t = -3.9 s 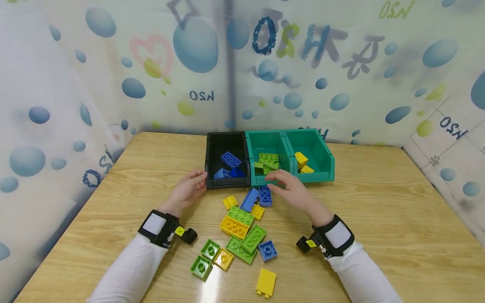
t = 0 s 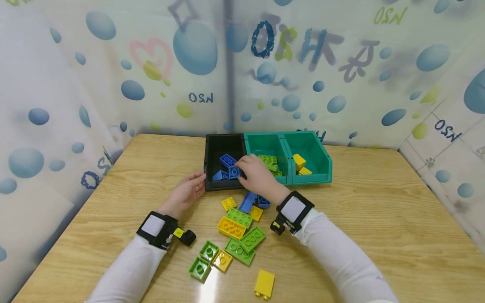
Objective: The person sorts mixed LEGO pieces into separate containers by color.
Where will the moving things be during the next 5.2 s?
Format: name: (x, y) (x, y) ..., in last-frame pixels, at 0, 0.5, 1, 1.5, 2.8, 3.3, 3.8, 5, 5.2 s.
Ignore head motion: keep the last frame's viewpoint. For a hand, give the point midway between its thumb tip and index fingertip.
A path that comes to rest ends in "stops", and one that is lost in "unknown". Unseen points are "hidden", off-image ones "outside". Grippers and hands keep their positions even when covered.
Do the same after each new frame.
tall yellow brick: (264, 284) (264, 284) (264, 284) (264, 284) (264, 284) (264, 284) (264, 285) (258, 281) (262, 259)
right hand: (232, 172) (229, 173) (224, 182) (227, 184) (256, 226) (251, 258) (258, 288) (252, 281) (259, 260)

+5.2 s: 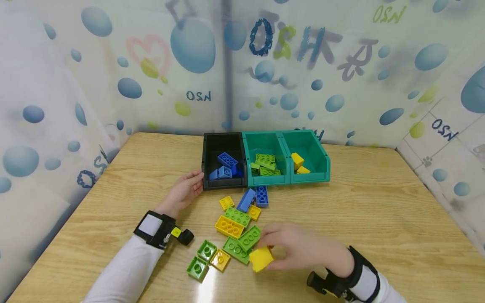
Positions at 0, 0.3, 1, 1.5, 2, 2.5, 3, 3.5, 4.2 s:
tall yellow brick: (261, 259) (286, 198) (309, 160) (309, 163) (305, 170) stops
right hand: (257, 260) (284, 201) (306, 161) (309, 166) (307, 171) (305, 169) (292, 168) (259, 197) (253, 204)

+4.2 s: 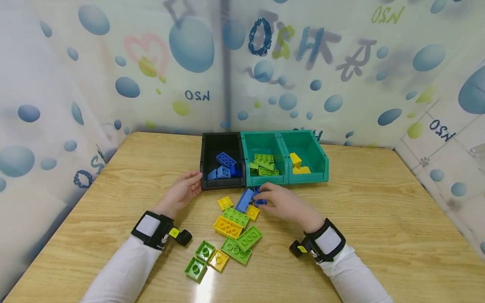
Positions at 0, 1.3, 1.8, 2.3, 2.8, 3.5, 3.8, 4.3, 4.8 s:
long dark blue brick: (260, 198) (273, 203) (270, 197) (254, 178) (227, 160) (221, 159) stops
right hand: (252, 204) (269, 206) (264, 198) (248, 179) (222, 160) (221, 165) (217, 163) (208, 163) (219, 166)

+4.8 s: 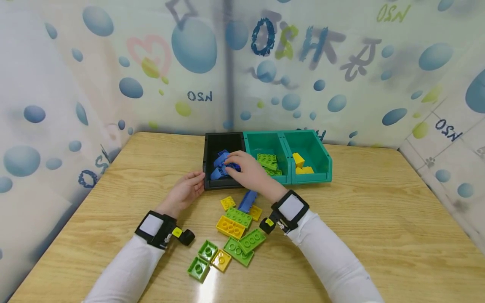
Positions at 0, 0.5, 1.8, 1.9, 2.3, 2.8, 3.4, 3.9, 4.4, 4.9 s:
small square yellow brick: (255, 213) (255, 213) (255, 213) (255, 213) (255, 213) (257, 213) (268, 216) (271, 216) (288, 198) (306, 165)
right hand: (221, 167) (243, 185) (252, 209) (252, 210) (250, 217) (252, 218) (264, 220) (266, 219) (282, 201) (302, 167)

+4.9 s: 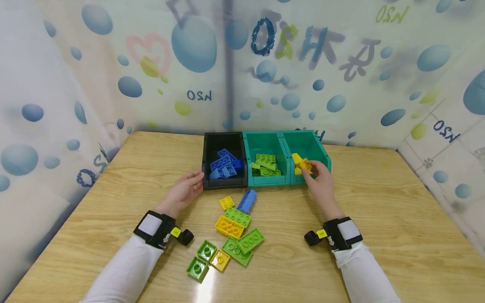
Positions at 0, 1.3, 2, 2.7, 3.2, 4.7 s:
left hand: (200, 174) (199, 174) (199, 174) (199, 173) (197, 164) (218, 210)
right hand: (301, 167) (314, 160) (325, 165) (322, 168) stops

